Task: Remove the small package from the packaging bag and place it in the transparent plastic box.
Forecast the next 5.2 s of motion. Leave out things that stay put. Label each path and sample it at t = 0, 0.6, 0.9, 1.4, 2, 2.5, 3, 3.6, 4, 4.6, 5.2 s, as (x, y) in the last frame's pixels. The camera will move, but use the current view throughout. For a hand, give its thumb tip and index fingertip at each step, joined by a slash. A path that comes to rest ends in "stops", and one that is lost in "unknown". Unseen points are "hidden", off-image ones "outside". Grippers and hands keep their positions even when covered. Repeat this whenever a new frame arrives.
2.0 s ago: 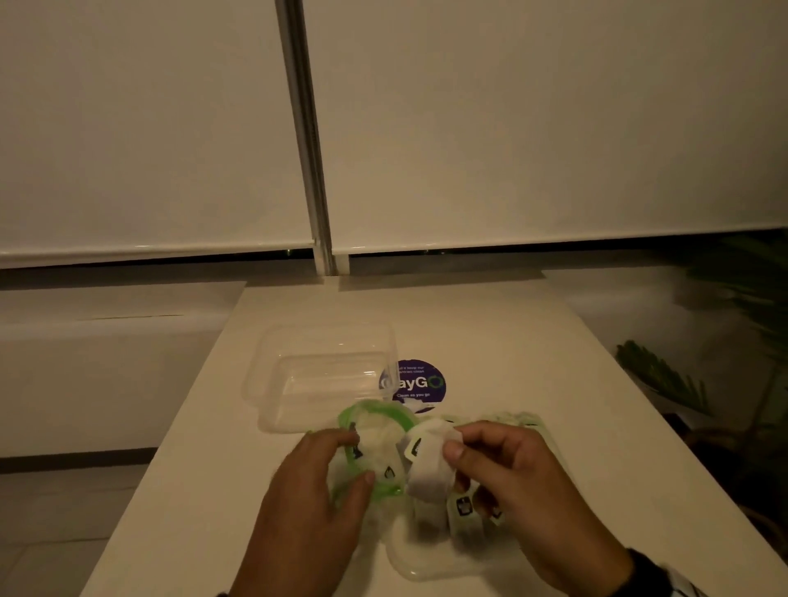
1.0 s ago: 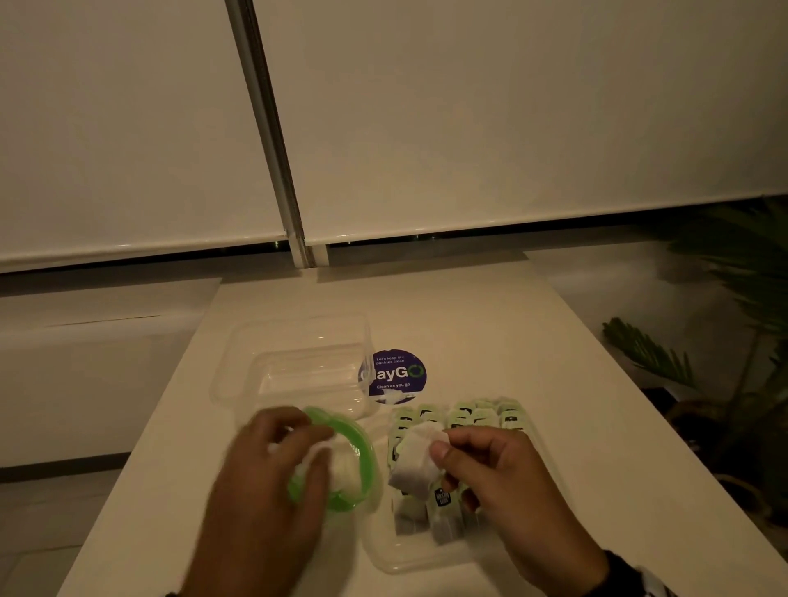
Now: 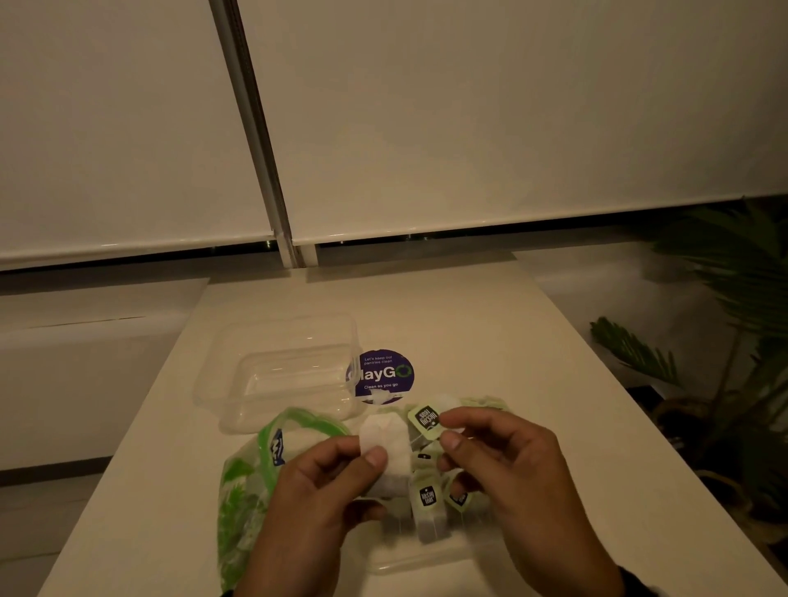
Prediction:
white tea bag with green tag: (385, 453) (361, 440) (372, 443) (379, 450) (425, 380) (420, 430) (405, 439) (400, 424) (404, 446) (402, 478) (396, 450)
white tea bag with green tag: (441, 421) (454, 448) (449, 455) (443, 453) (474, 406) (472, 448) (463, 445) (452, 441) (459, 464) (459, 497) (446, 466)
left hand: (388, 469)/(392, 458) (362, 459)/(365, 431) (377, 464)/(378, 438) (387, 467)/(396, 443) (409, 502)/(419, 475) (338, 427)/(361, 427) (377, 485)/(414, 474) (404, 439)/(453, 476) (412, 489)/(446, 479) (399, 430)/(401, 418) (393, 463)/(369, 431)
right hand: (443, 441)/(436, 427) (465, 456)/(451, 442) (450, 413)/(431, 442) (378, 424)/(376, 413) (434, 360)/(428, 363) (419, 412)/(408, 409) (390, 416)/(383, 414) (392, 390)/(385, 391) (389, 433)/(384, 425) (401, 471)/(393, 479) (399, 428)/(388, 431)

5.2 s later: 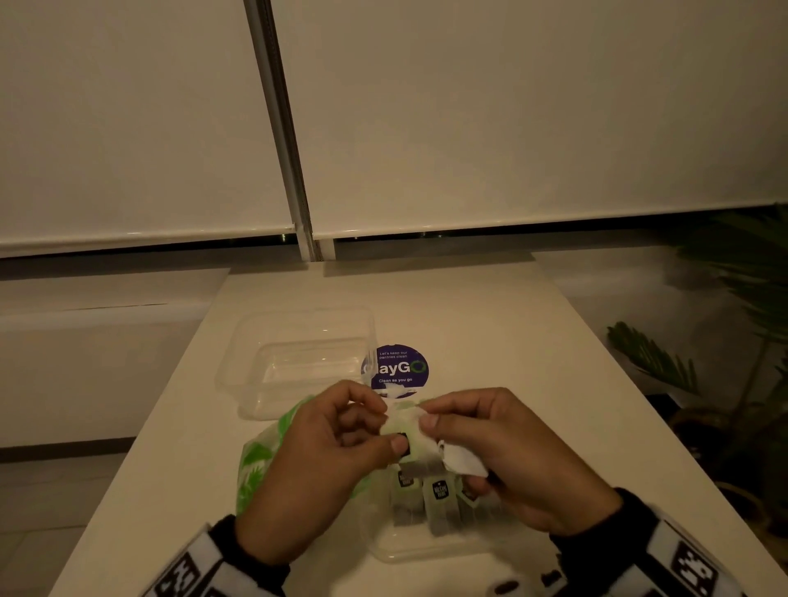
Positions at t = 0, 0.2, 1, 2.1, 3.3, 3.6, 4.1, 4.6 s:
white tea bag with green tag: (415, 441) (398, 465) (415, 511) (415, 519) (431, 516) (436, 519) hidden hidden
white tea bag with green tag: (464, 459) (490, 442) (506, 467) hidden hidden hidden hidden hidden
left hand: (412, 454)/(390, 421) (390, 470)/(395, 450) (412, 491)/(417, 473) (421, 481)/(413, 453) (420, 492)/(429, 451) (428, 482)/(443, 450) (481, 486)/(474, 451) (478, 511)/(465, 491)
right hand: (419, 420)/(407, 422) (453, 404)/(440, 404) (474, 417)/(459, 438) (526, 436)/(542, 417) (523, 461)/(528, 439) (510, 498)/(491, 457) (510, 494)/(505, 471) (510, 517)/(497, 466)

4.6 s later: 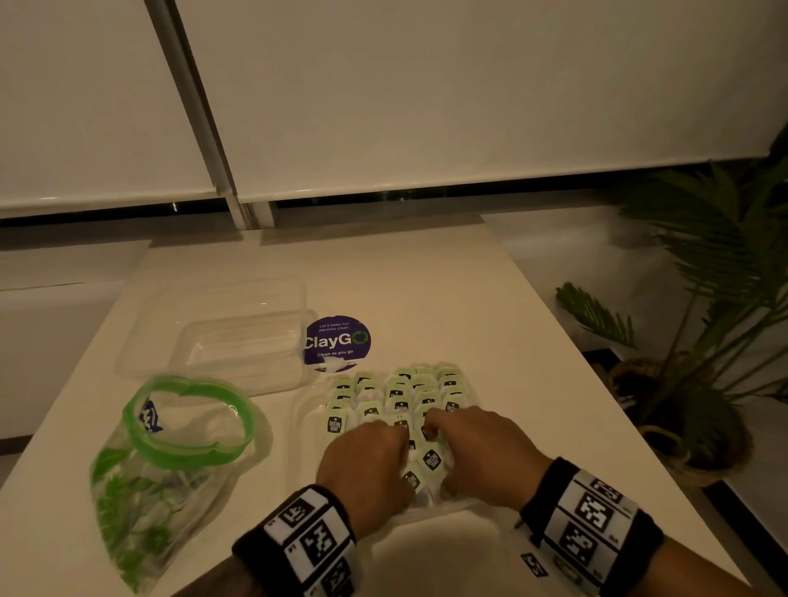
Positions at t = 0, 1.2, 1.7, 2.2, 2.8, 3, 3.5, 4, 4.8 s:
white tea bag with green tag: hidden hidden hidden (445, 426) (369, 391) (342, 382) (333, 389) (353, 385) (356, 378)
left hand: (411, 481)/(398, 462) (335, 495)/(309, 477) (338, 504)/(318, 483) (356, 449)/(334, 462) (347, 385)/(344, 397) (321, 374)/(318, 379) (311, 355)/(325, 351) (340, 390)/(347, 388) (332, 381)/(313, 390)
right hand: (443, 483)/(431, 434) (407, 483)/(423, 464) (380, 496)/(403, 462) (431, 374)/(427, 414) (383, 410)/(368, 369) (362, 400)/(347, 370) (332, 393)/(302, 366) (368, 381)/(330, 365) (370, 363)/(344, 364)

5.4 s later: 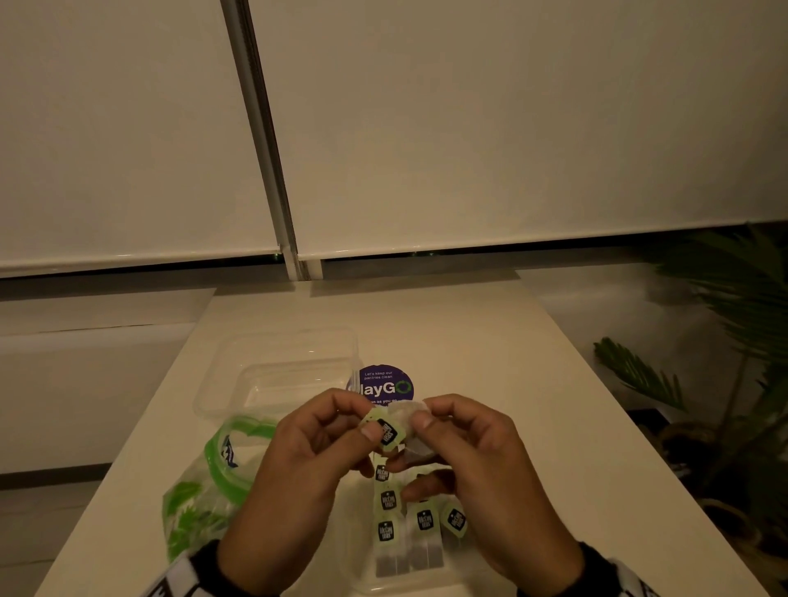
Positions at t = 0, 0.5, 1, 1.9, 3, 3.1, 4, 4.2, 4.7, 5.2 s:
white tea bag with green tag: (412, 428) (417, 425) (413, 429) (415, 413) (426, 453) (426, 465) (419, 435) (441, 407) (427, 398) (416, 389)
left hand: (385, 440)/(385, 426) (390, 459)/(382, 425) (385, 451)/(372, 410) (385, 462)/(394, 422) (342, 404)/(344, 420) (335, 391)/(346, 405) (449, 505)/(456, 442) outside/(496, 576) (451, 547)/(448, 551) (426, 463)/(446, 418)
right hand: (416, 413)/(400, 415) (425, 410)/(408, 418) (416, 416)/(401, 422) (421, 403)/(405, 408) (424, 448)/(417, 449) (438, 462)/(402, 452) (395, 404)/(385, 408) (439, 393)/(427, 389) (433, 377)/(429, 375) (422, 365)/(415, 366)

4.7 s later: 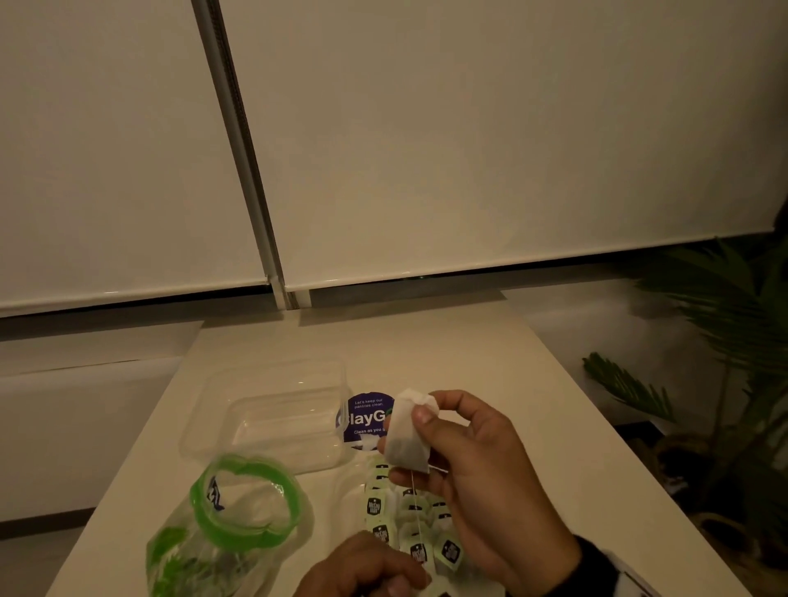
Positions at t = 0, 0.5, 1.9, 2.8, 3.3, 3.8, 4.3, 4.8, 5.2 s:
white tea bag with green tag: (410, 432) (398, 424) (421, 506) (403, 465) (428, 479) (440, 486) (447, 505) (464, 566) (459, 561)
left hand: (437, 587)/(436, 591) (414, 498)/(431, 450) (406, 444)/(415, 450) (400, 443)/(413, 438) (408, 446)/(405, 435) (431, 472)/(441, 450) (440, 503)/(446, 482) (458, 553)/(465, 537) (436, 529)/(451, 516)
right hand: (416, 409)/(412, 408) (405, 398)/(399, 399) (421, 475)/(415, 477) (412, 471)/(402, 454) (445, 456)/(434, 460) (449, 475)/(442, 471) (467, 475)/(458, 474) (493, 486)/(486, 488) (491, 496)/(484, 498)

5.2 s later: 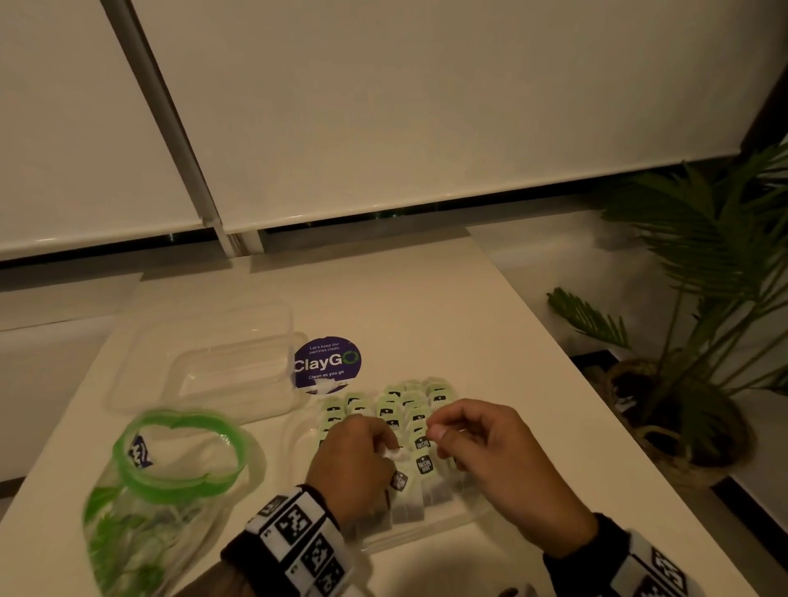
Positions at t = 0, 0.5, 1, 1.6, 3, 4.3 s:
clear plastic bag with green zip rim: (158, 499) (158, 499) (136, 518) (109, 550) (129, 534) (61, 516)
white tea bag with green tag: hidden hidden hidden hidden (207, 460) (234, 430)
left hand: (384, 463)/(400, 450) (171, 386)/(165, 371) (114, 456)/(115, 431) (117, 468)/(121, 429) (123, 455)/(116, 430) (231, 436)/(242, 434)
right hand: (433, 429)/(426, 432) (375, 404)/(366, 410) (180, 457)/(168, 457) (167, 512)/(185, 498) (214, 442)/(213, 438) (240, 407)/(227, 370)

